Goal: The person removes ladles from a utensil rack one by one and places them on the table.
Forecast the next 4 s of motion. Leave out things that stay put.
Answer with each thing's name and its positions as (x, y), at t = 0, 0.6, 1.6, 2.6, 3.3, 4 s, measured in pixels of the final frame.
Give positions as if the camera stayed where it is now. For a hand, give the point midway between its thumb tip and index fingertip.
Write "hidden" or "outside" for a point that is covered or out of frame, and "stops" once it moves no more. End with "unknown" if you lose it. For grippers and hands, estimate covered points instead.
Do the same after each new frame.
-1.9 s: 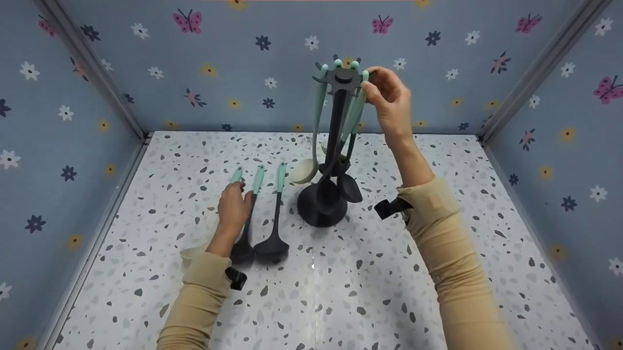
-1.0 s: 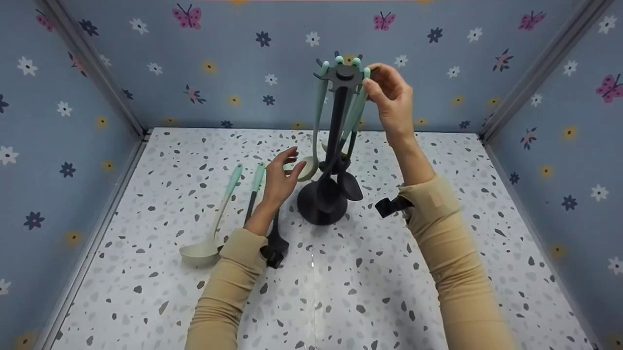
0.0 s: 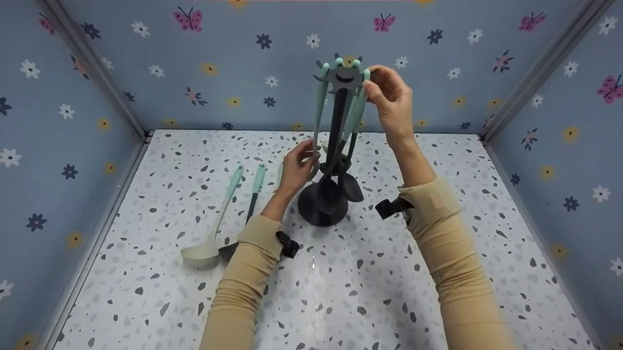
cream ladle with mint handle: (316, 130) (316, 130) (311, 123) (268, 129) (239, 147) (208, 173)
left hand: (310, 144) (310, 147) (307, 141) (263, 146) (229, 162) (196, 184)

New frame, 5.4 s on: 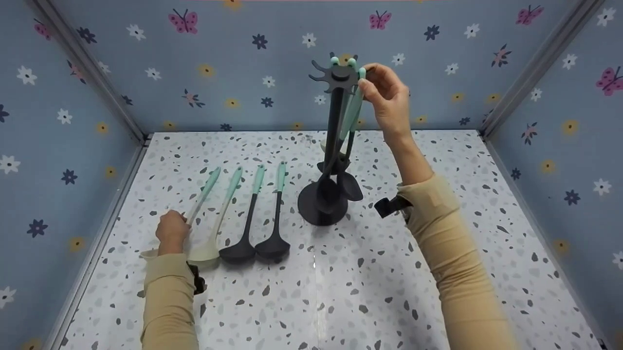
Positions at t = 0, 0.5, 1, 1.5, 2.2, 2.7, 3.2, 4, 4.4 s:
left hand: (180, 220) (180, 223) (181, 222) (184, 216) (205, 181) (233, 151) (272, 115) (329, 71) (336, 72)

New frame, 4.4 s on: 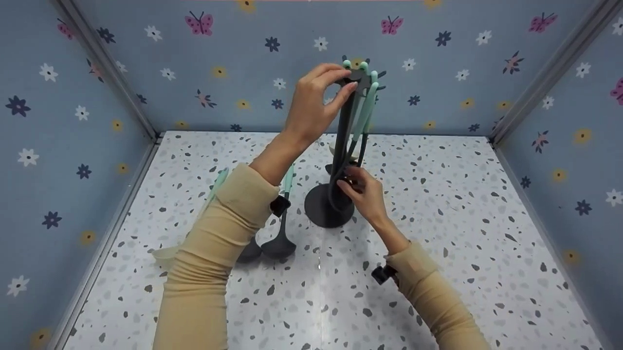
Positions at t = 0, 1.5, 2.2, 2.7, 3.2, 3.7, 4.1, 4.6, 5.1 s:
black ladle with mint handle: (352, 147) (353, 149) (359, 150) (368, 153) (378, 163) (385, 171) (388, 179) (385, 189) (379, 201)
right hand: (336, 171) (334, 169) (338, 172) (345, 174) (361, 183) (371, 191) (377, 197) (378, 204) (374, 211)

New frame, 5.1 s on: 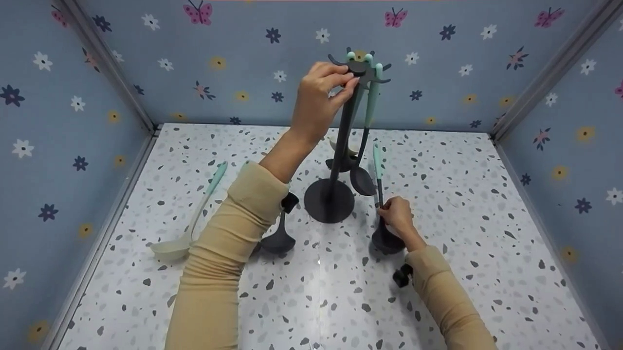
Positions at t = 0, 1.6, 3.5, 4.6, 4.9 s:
black ladle with mint handle: (380, 196) (379, 208) stops
right hand: (374, 207) (375, 214) (356, 154) (351, 151) (351, 152)

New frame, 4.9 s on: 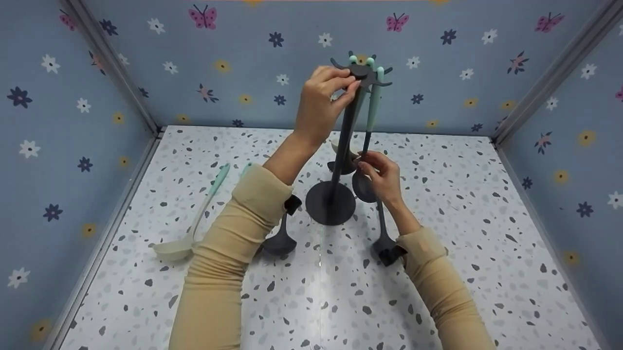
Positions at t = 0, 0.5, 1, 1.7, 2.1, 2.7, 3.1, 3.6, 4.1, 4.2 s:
black ladle with mint handle: (368, 136) (373, 134) (392, 136) (414, 152) (417, 165) (415, 187) (414, 199) (410, 206) stops
right hand: (353, 155) (358, 153) (376, 154) (401, 166) (405, 177) (407, 196) (407, 206) (406, 212) stops

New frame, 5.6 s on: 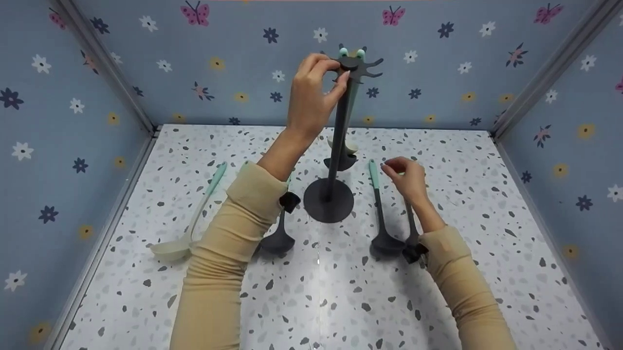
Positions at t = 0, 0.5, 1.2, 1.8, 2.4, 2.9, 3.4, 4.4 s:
left hand: (339, 68) (339, 67) (341, 69) (341, 69) (338, 68) (339, 68) (339, 67) (322, 70)
right hand: (377, 161) (361, 121) (345, 106) (343, 108) (346, 110) (357, 91) (375, 60) (371, 73)

